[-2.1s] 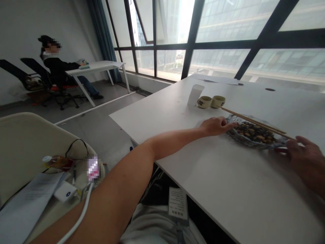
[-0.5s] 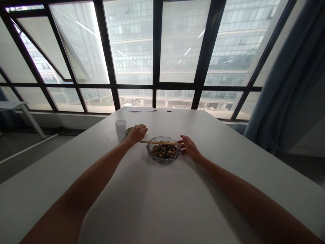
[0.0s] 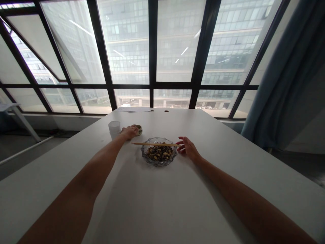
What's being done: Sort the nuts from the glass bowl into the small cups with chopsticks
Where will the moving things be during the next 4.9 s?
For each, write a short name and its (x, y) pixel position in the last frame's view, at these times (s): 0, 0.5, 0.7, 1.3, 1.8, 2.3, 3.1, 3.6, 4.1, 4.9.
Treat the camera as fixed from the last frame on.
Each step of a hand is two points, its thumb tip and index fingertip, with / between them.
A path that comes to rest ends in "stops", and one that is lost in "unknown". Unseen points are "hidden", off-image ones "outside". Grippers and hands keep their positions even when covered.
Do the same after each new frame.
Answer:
green ceramic cup: (127, 134) (140, 135) (146, 135) (160, 138) stops
green ceramic cup: (138, 130) (150, 132) (157, 132) (172, 136) stops
translucent plastic cup: (114, 127) (114, 127) (114, 127) (114, 127) (114, 127) (116, 128) (142, 127) (149, 134) stops
translucent plastic cup: (115, 134) (115, 134) (115, 134) (115, 134) (115, 134) (116, 134) (129, 137) (129, 137) (132, 137) hidden
left hand: (138, 130)/(139, 131) (151, 130)/(151, 129) (157, 128)/(159, 129) (174, 130)/(175, 132) (153, 119)/(151, 115) (122, 128)/(111, 120) (147, 129)/(138, 120) (154, 136)/(146, 129) (132, 131)/(134, 130) (154, 133)/(155, 131)
right hand: (183, 136)/(178, 139) (182, 136)/(177, 139) (182, 136)/(177, 139) (186, 135)/(180, 136) (186, 135)/(181, 136) (186, 136)/(181, 137) (185, 136)/(180, 137) (184, 136)/(180, 138) (175, 144)/(173, 141) (179, 140)/(182, 145)

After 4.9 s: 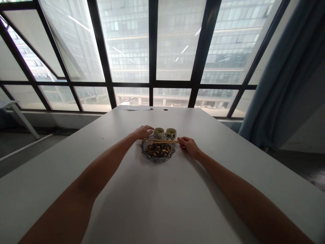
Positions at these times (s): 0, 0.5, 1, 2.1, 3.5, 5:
pair of wooden chopsticks: (160, 141) (166, 141) (180, 135) (188, 132) (189, 147) (192, 143)
left hand: (153, 131)/(154, 129) (152, 134)/(155, 132) (163, 133)/(162, 135) (168, 125)/(171, 129) (143, 138)/(138, 131) (143, 141)/(137, 132)
right hand: (177, 137)/(180, 142) (177, 140)/(180, 141) (191, 121)/(193, 128) (181, 124)/(184, 133) (171, 142)/(181, 147) (174, 142)/(182, 148)

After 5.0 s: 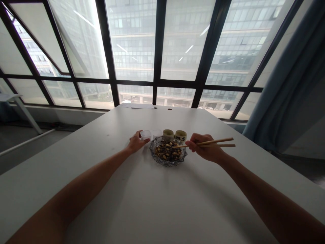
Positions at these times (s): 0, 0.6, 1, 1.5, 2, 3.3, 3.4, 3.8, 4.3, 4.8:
right hand: (185, 142)/(193, 148) (184, 143)/(190, 148) (182, 144)/(190, 149) (184, 142)/(190, 148) (196, 131)/(196, 139) (193, 135)/(194, 143) (199, 130)/(197, 140) (199, 129)/(197, 138) (199, 129)/(197, 138) (189, 139)/(192, 145)

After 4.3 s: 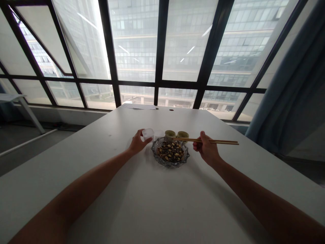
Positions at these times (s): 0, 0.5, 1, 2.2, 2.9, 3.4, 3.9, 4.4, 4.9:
pair of wooden chopsticks: (204, 140) (205, 147) (201, 154) (168, 135) (187, 135) (198, 136) (196, 139) stops
right hand: (201, 130)/(199, 139) (191, 140)/(194, 147) (188, 147)/(191, 152) (156, 132)/(161, 136) (179, 128)/(180, 138) (186, 132)/(188, 141) stops

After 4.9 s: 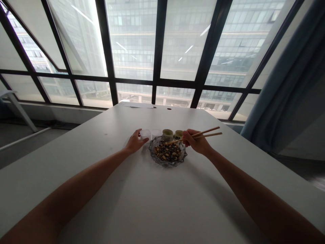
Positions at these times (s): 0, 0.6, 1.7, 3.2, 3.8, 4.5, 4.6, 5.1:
right hand: (182, 132)/(184, 140) (185, 129)/(185, 139) (178, 137)/(183, 145) (183, 133)/(186, 140) (186, 127)/(188, 137) (182, 131)/(184, 139) (182, 131)/(185, 139) (186, 127)/(186, 136)

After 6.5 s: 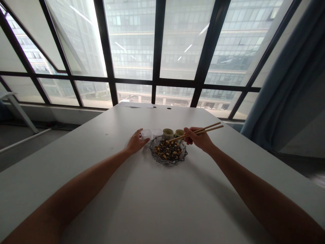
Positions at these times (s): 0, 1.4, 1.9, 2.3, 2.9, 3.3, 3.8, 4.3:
pair of wooden chopsticks: (195, 133) (199, 131) (199, 131) (202, 130) (187, 133) (191, 138) (193, 137) (194, 133)
left hand: (148, 139)/(143, 129) (150, 133)/(143, 123) (158, 136)/(157, 124) (158, 135)/(162, 123) (159, 136)/(161, 122) (159, 135)/(158, 124) (149, 130)/(145, 125) (145, 139)/(139, 130)
right hand: (183, 128)/(185, 136) (190, 122)/(189, 131) (190, 122)/(189, 131) (196, 119)/(192, 128) (179, 123)/(176, 131) (179, 133)/(181, 142) (180, 132)/(182, 142) (187, 125)/(185, 135)

